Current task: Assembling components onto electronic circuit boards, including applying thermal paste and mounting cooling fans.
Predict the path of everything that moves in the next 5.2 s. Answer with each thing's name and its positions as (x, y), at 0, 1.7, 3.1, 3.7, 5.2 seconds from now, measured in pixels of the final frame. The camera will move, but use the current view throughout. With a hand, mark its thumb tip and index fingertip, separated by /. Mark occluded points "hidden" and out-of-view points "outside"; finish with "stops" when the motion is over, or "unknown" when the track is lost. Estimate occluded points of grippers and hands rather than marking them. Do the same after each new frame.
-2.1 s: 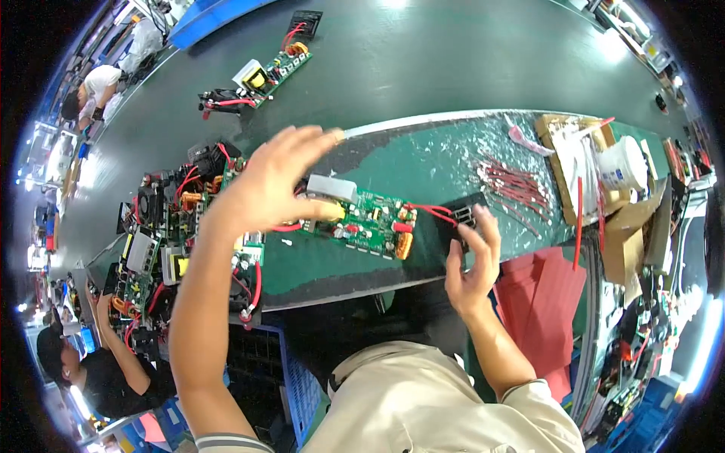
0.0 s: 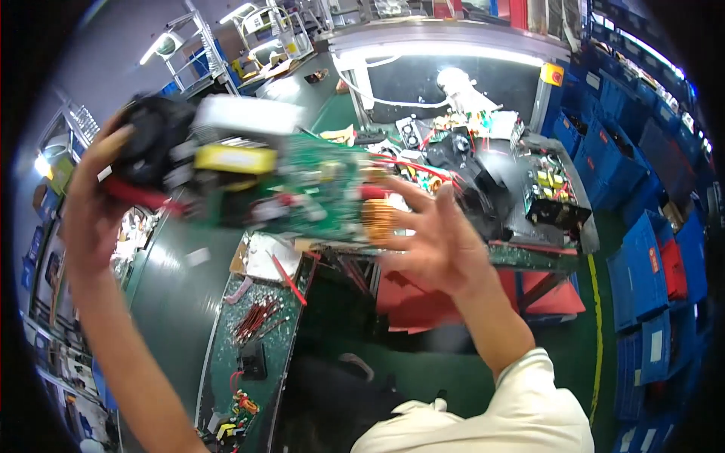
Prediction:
thin red and black connector wire: hidden hidden hidden (256, 310) (221, 384)
left hand: (102, 145)/(123, 119) (260, 443)/(237, 430) outside (276, 431)/(268, 428) (217, 418)/(206, 413)
right hand: (447, 185)/(374, 185) (360, 237)/(349, 221) (248, 359)/(225, 346) (252, 312)/(254, 305) (223, 395)/(223, 395)

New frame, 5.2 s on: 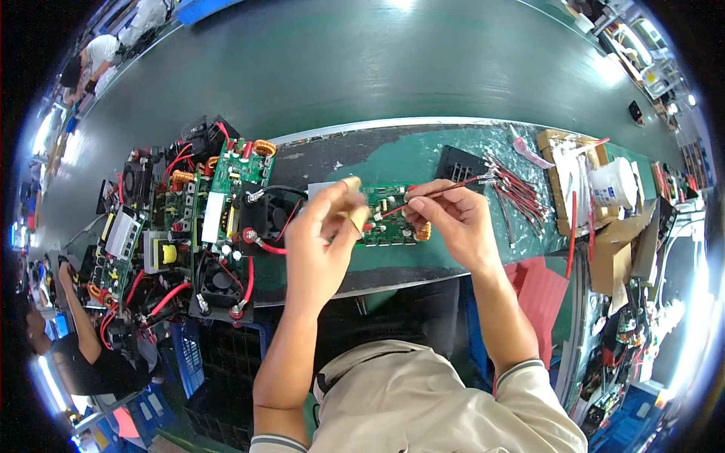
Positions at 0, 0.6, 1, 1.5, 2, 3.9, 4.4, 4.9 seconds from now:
black vented end panel with socket: (461, 170) (461, 170) (461, 170) (461, 170) (461, 170) (447, 169) (467, 172) (464, 221)
thin red and black connector wire: (433, 193) (395, 197) (393, 198) (378, 193) (385, 184) (396, 237) (396, 234) (401, 233)
left hand: (365, 210)/(354, 182) (371, 274)/(367, 226) (369, 271)/(363, 217) (373, 262)/(359, 223) (374, 203)/(375, 161) (401, 245)/(412, 229) (403, 241)/(413, 223) (410, 234)/(416, 218)
right hand: (414, 202)/(408, 199) (379, 207)/(380, 201) (380, 208)/(380, 203) (373, 207)/(378, 203) (391, 187)/(390, 180) (476, 179)/(455, 134) (484, 184)/(493, 165) (453, 246)/(468, 215)

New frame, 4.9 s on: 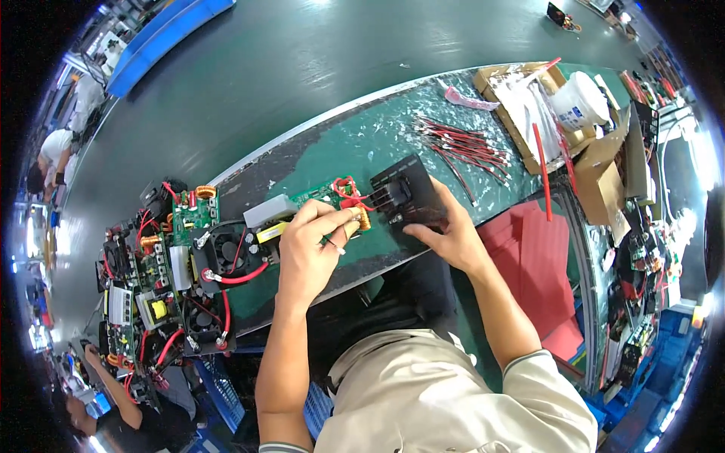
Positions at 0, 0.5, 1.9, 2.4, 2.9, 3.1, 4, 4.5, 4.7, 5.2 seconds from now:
black vented end panel with socket: (408, 195) (376, 170) (383, 160) (392, 177) (388, 180) (374, 175) (369, 186) (374, 180) (374, 181) (371, 161)
thin red and black connector wire: (343, 229) (345, 214) (359, 196) (357, 226) (352, 210) (352, 205) (349, 203) (349, 201) (351, 201) (322, 202)
left hand: (353, 227)/(353, 209) (348, 216)/(353, 196) (350, 215)/(356, 193) (341, 230)/(351, 204) (345, 211)/(352, 201) (343, 212)/(349, 200) (340, 215)/(344, 203) (337, 214)/(344, 201) (339, 215)/(346, 201) (327, 215)/(311, 175)
right hand: (407, 224)/(413, 186) (369, 205)/(367, 193) (379, 193)/(387, 189) (361, 223)/(359, 232) (402, 218)/(408, 199) (368, 211)/(368, 191) (370, 217)/(372, 178) (372, 214)/(375, 176) (371, 217)/(375, 178) (389, 186)/(398, 179)

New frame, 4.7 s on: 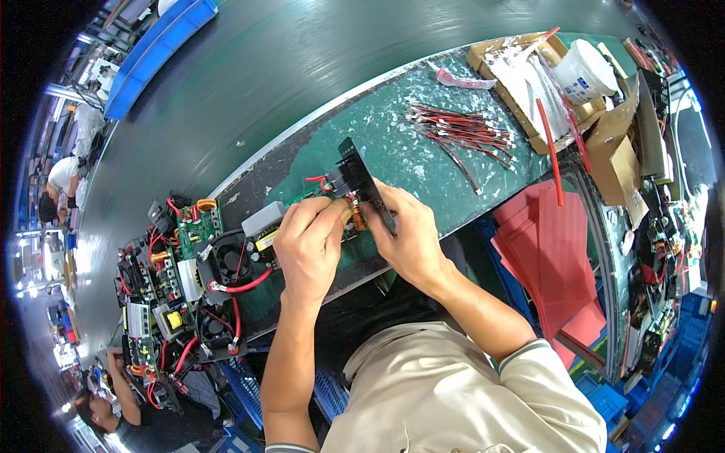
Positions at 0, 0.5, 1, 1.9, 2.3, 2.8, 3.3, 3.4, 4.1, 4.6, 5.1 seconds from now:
green circuit board with fan and red cables: (272, 232) (272, 232) (278, 235) (298, 223) (288, 233) stops
black vented end panel with socket: (362, 181) (361, 159) (368, 163) stops
thin red and black connector wire: (347, 200) (315, 204) stops
long red-handled paste brush: (551, 148) (551, 148) (551, 148) (551, 148) (551, 148) (595, 122) (583, 129) (579, 124) (594, 118) (446, 255) (427, 260)
left hand: (335, 216)/(340, 202) (322, 218)/(300, 181) (339, 248)/(295, 204) (331, 237)/(282, 200) (299, 274)/(270, 263) (302, 263)/(282, 251) (293, 266)/(278, 253) (293, 265)/(278, 253) (295, 270)/(281, 258) (339, 256)/(301, 225) (339, 252)/(276, 226)
right hand: (369, 215)/(368, 175) (386, 181)/(396, 172) (361, 238)/(357, 180) (348, 230)/(350, 185) (533, 189)/(555, 170) (567, 103)/(569, 100) (557, 107)/(557, 103) (553, 103)/(554, 101) (562, 110)/(562, 102) (397, 246)/(388, 233) (380, 244)/(372, 235)

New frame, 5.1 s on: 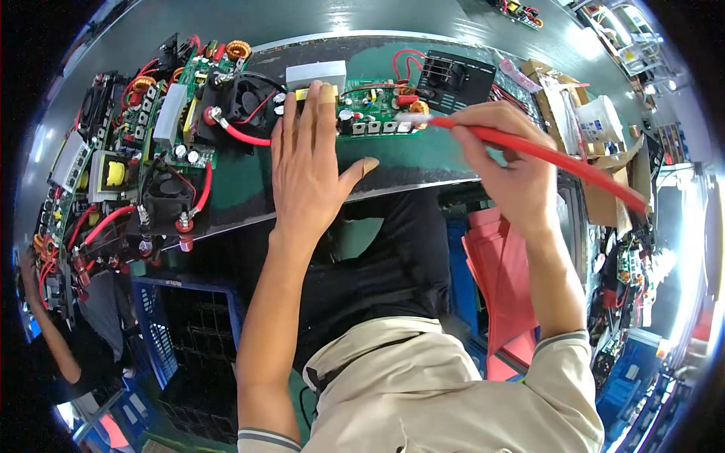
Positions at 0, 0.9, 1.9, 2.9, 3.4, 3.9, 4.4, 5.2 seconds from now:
green circuit board with fan and red cables: (338, 110) (338, 110) (338, 110) (338, 110) (360, 20) outside outside outside
green circuit board with fan and red cables: (519, 12) (519, 12) (519, 12) (519, 12) (519, 12) (519, 12) (519, 12) outside
black vented end panel with socket: (455, 82) (455, 82) (455, 82) (455, 82) (466, 85) outside outside outside
long red-handled paste brush: (530, 147) (531, 110) (499, 124) (549, 163) (564, 146) stops
right hand: (461, 135)/(461, 121) (463, 105)/(456, 95) (424, 128)/(418, 113) (550, 145)/(554, 119) (536, 149)/(531, 124) (418, 169)/(421, 139) (410, 172)/(415, 139) (455, 173)/(442, 164)

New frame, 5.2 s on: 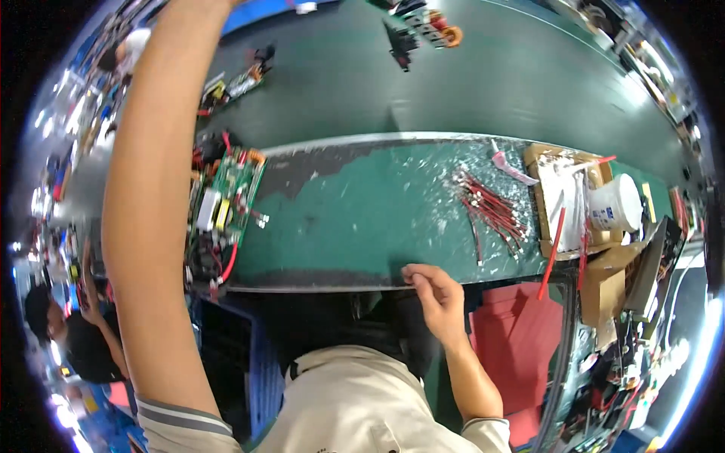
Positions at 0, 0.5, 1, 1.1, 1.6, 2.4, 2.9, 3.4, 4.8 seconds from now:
green circuit board with fan and red cables: (416, 16) (307, 218) (329, 220) stops
black metal chassis with board and fan: hidden (649, 274) (649, 274) (649, 274) (649, 274) (641, 283) (651, 282) (687, 322) (652, 250)
left hand: outside (233, 234)/(227, 186) (232, 214)/(216, 188) (244, 202)/(229, 175) (231, 193)/(214, 158) (581, 308)/(586, 277) (600, 294)/(606, 273) (618, 291)/(623, 268) unknown
right hand: (418, 278)/(408, 268) (481, 380)/(453, 370) (597, 405)/(608, 403) (579, 450)/(592, 448) (652, 364)/(660, 357) (628, 295)/(624, 292) (637, 302)/(631, 299) (675, 345)/(665, 348) (657, 262)/(659, 258)

